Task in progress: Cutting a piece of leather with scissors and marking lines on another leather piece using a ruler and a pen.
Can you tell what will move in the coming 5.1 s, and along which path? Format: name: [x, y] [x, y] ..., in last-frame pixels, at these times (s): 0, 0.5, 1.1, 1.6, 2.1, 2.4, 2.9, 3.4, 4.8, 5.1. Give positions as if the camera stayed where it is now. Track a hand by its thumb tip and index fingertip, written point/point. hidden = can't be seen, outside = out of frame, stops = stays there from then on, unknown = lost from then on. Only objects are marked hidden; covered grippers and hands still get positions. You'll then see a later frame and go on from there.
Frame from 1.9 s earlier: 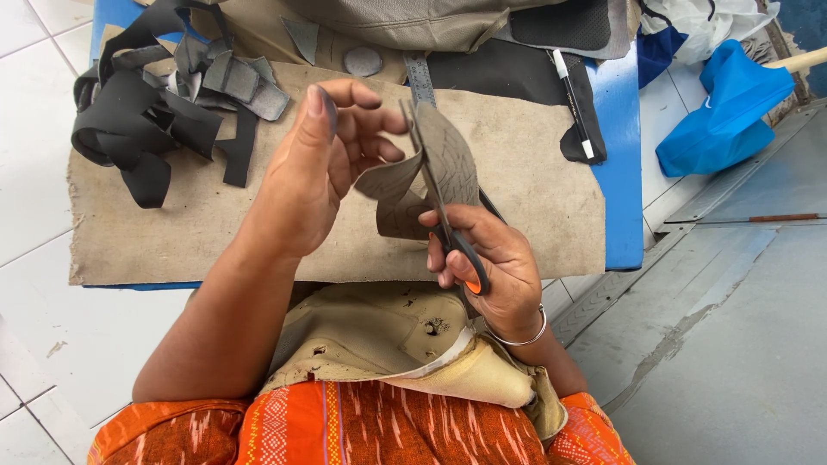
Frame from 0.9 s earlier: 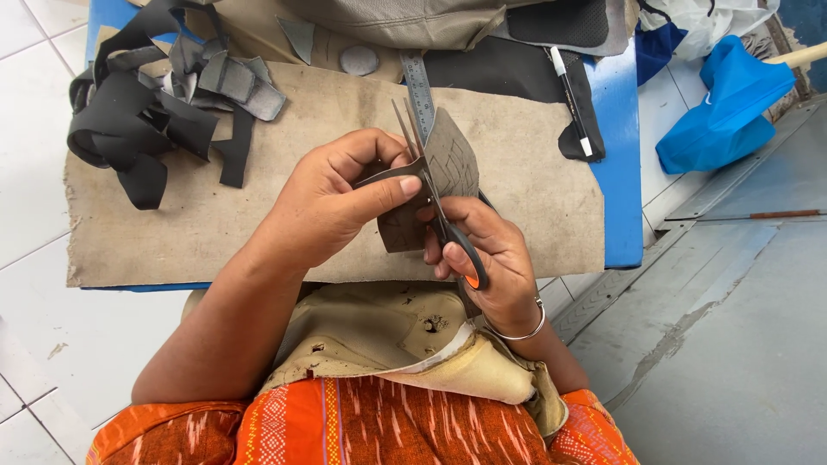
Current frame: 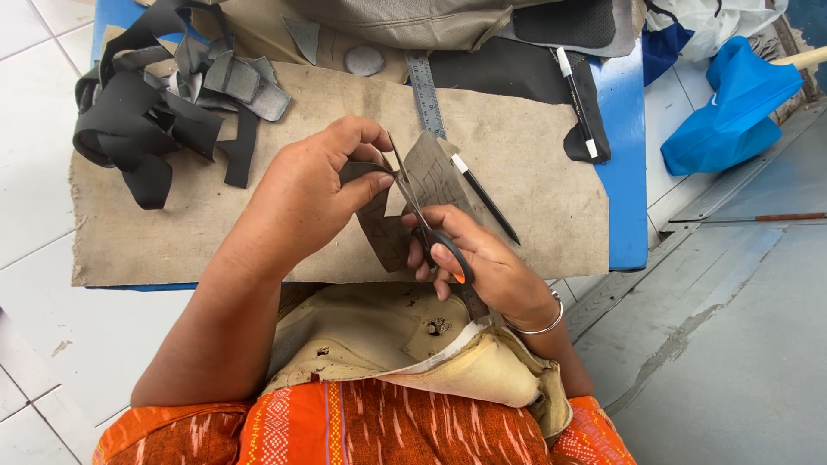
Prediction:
orange-handled scissors: [420, 217] [426, 211] [421, 221] [439, 205] [449, 209] [426, 214] [411, 212] [419, 207] [427, 212] [429, 213]
brown leather piece with drawn shapes: [424, 183] [436, 176] [427, 173] [429, 146] [400, 104] [381, 119] [368, 110] [379, 133] [392, 145] [392, 149]
left hand: [382, 182]/[384, 150] [371, 166]/[397, 143] [351, 159]/[389, 139] [372, 133]/[375, 124] [325, 128]/[339, 69] [354, 130]/[345, 77] [347, 126]/[335, 80] [379, 165]/[371, 122] [400, 188]/[391, 150] [402, 194]/[393, 155]
right hand: [432, 246]/[404, 223] [434, 237]/[412, 213] [433, 250]/[409, 223] [452, 234]/[426, 203] [462, 235]/[441, 208] [443, 242]/[419, 216] [434, 239]/[400, 216] [435, 238]/[410, 209] [439, 250]/[412, 211] [443, 250]/[416, 214]

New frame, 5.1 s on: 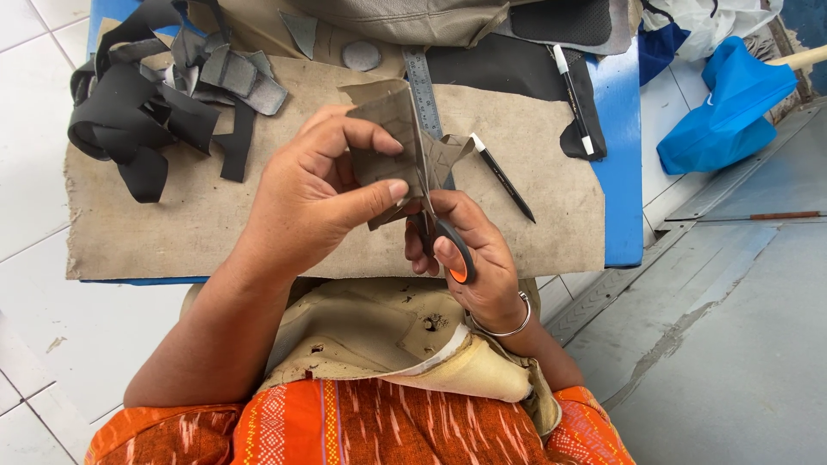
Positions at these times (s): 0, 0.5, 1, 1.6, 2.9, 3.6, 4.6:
orange-handled scissors: [428, 207] [434, 214] [436, 239] [428, 241] [408, 225] [410, 204] [416, 202]
brown leather piece with drawn shapes: [392, 142] [399, 149] [407, 180] [411, 190] [390, 172] [396, 150] [402, 152]
left hand: [401, 187]/[393, 148] [388, 196]/[389, 124] [384, 222]/[407, 153] [377, 227]/[419, 161] [359, 198]/[361, 136] [378, 190]/[380, 162] [384, 184]/[388, 165]
right hand: [441, 243]/[415, 209] [462, 256]/[430, 220] [471, 280]/[435, 245] [457, 280]/[434, 251] [432, 256]/[394, 236] [426, 238]/[393, 210] [431, 240]/[400, 209]

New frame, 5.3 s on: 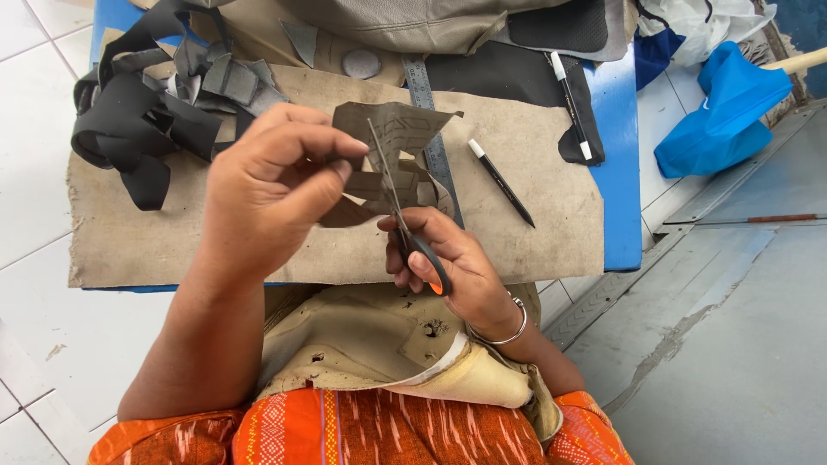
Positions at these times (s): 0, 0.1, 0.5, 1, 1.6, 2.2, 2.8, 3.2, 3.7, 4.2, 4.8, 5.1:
orange-handled scissors: [401, 220] [396, 220] [399, 210] [425, 169] [443, 158] stops
brown leather piece with drawn shapes: [385, 152] [383, 145] [327, 106] [296, 104] stops
black pen with two white ends: [571, 106] [571, 106] [571, 106] [571, 106] [571, 106] [571, 106] [571, 106] [571, 106] hidden hidden [364, 139] [516, 85]
large gray-backed leather rectangle: [615, 35] [615, 35] [615, 35] [615, 35] [615, 35] [615, 35] [615, 35] [615, 35] [574, 125] [382, 172] [385, 182] [391, 172]
small black leather patch with lined white back: [558, 26] [558, 26] [558, 26] [558, 26] [558, 26] [558, 26] [558, 26] [558, 26] [526, 75] [393, 173] [393, 179] [405, 173]
left hand: [343, 162]/[355, 151] [325, 149]/[342, 139] [230, 94]/[248, 69] [384, 176]/[375, 130] [435, 269]/[438, 202] [438, 253]/[432, 176] [437, 251]/[433, 176] [436, 252]/[433, 178] [427, 204]/[416, 155] [310, 145]/[313, 95] [333, 163]/[334, 100] [315, 156]/[308, 85]
right hand: [413, 256]/[383, 228] [411, 257]/[383, 227] [410, 252]/[409, 216] [428, 199]/[435, 167] [494, 86]/[492, 66] [472, 69]/[481, 58] [480, 73]/[497, 44] [471, 60]/[485, 34] [470, 161]/[469, 93] [483, 222]/[509, 174] [410, 181]/[410, 176] [537, 126]/[547, 118]

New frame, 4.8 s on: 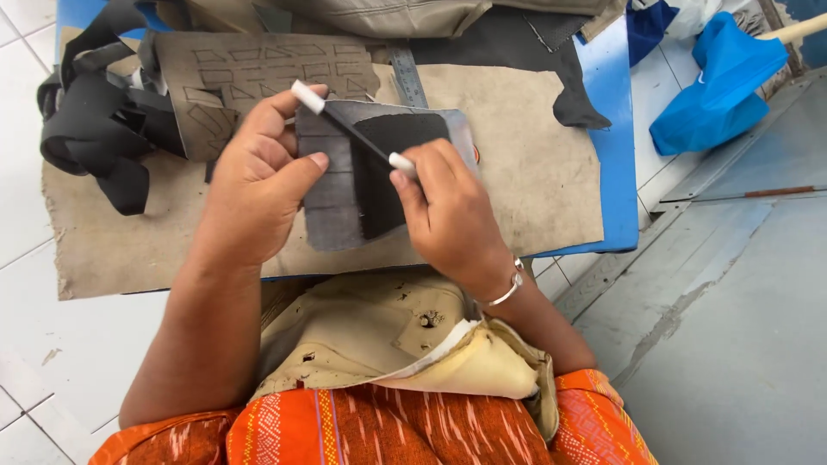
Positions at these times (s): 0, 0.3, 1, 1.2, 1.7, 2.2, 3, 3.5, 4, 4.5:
orange-handled scissors: [434, 148] [434, 148] [451, 136] [483, 130] [528, 120] stops
brown leather piece with drawn shapes: [265, 78] [265, 78] [265, 78] [265, 78] [265, 78] [276, 88] [235, 76] stops
steel ruler: [410, 80] [410, 80] [441, 146] [467, 156] [496, 145] stops
black pen with one white end: [498, 162] [498, 162] [498, 162] [508, 99] [548, 79] stops
black pen with two white ends: [353, 130] [510, 70] [527, 168] [539, 125] [578, 151] [578, 151] [578, 151] [578, 151] [578, 151] hidden
large gray-backed leather rectangle: [375, 174] [381, 164] [323, 159] [324, 157] [389, 201] [385, 216] [385, 216] [385, 216] [399, 209] [507, 146]
small black leather patch with lined white back: [385, 172] [397, 165] [325, 161] [326, 161] [402, 202] [422, 182] [404, 172] [409, 169] [378, 151] [380, 173]
left hand: [323, 157]/[321, 91] [304, 150]/[294, 76] [219, 145]/[254, 111] [219, 144]/[257, 111] [327, 169]/[364, 141] [292, 167]/[293, 123] [292, 135]/[275, 106] [363, 195]/[376, 190] [312, 157]/[329, 151] [314, 185]/[334, 174]
right hand: [402, 173]/[403, 168] [533, 112]/[543, 104] [450, 186]/[457, 136] [470, 176]/[490, 130] [433, 204]/[449, 151] [463, 175]/[466, 160] [439, 203]/[433, 202] [433, 213]/[428, 213] [446, 267]/[432, 222] [607, 184]/[609, 184]

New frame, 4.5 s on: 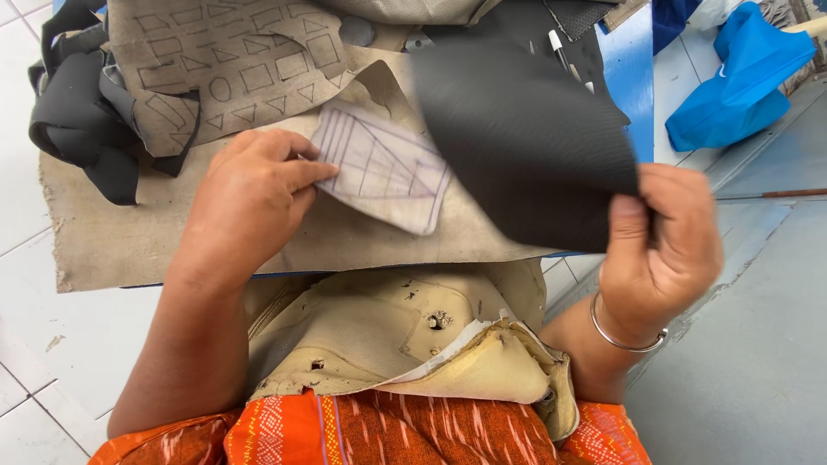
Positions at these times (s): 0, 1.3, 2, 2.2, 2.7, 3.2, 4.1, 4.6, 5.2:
orange-handled scissors: [548, 119] [548, 119] [520, 120] [529, 115] [549, 104] [565, 95] stops
steel ruler: [417, 43] [417, 43] [498, 125] [510, 122] [464, 66] [411, 141] stops
black pen with one white end: [563, 57] [563, 57] [563, 57] [563, 57] [563, 57] [563, 57] [563, 57] [563, 57] [581, 57]
black pen with two white ends: hidden [592, 119] [525, 113] [526, 112] [544, 104] [521, 108] [619, 78] [486, 45] [486, 45]
large gray-backed leather rectangle: [523, 149] [388, 180] stops
left hand: [313, 179]/[334, 168] [423, 251]/[432, 206] [432, 235]/[438, 191] [435, 237]/[437, 190] [433, 241]/[438, 197] [436, 230]/[418, 162] [435, 218]/[414, 157] stops
right hand: [626, 186]/[628, 186] [589, 140]/[598, 121] [509, 144]/[525, 135] [509, 134]/[524, 126] [505, 94]/[514, 86] [499, 91]/[491, 66] [592, 68]/[594, 64] [583, 79]/[597, 42] [582, 74]/[578, 65]

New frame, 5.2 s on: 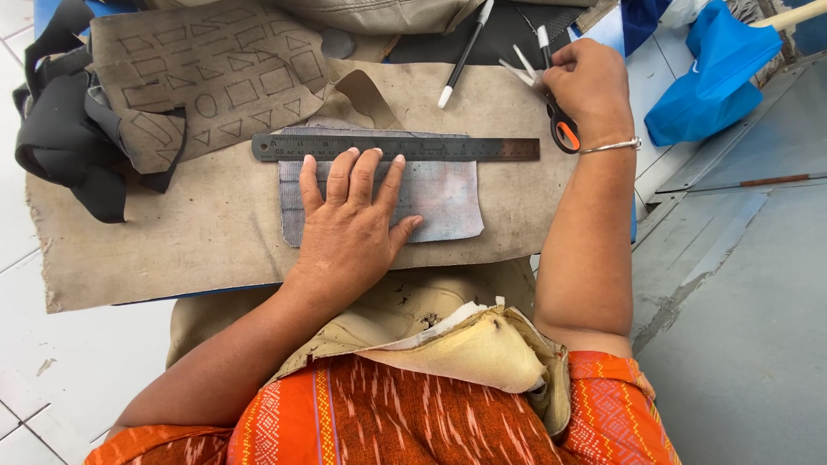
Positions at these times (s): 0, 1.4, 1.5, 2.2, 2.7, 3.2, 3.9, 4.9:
black pen with one white end: [547, 58] [306, 99] [306, 99] [304, 105] [337, 106] [414, 98] [508, 96] [320, 104]
right hand: [556, 74]/[552, 66] [345, 102]/[346, 98] [345, 103]/[346, 99] [339, 109]/[338, 103] [363, 116]/[363, 115] [433, 120]/[432, 118] [512, 128]/[511, 126] [337, 120]/[335, 108]

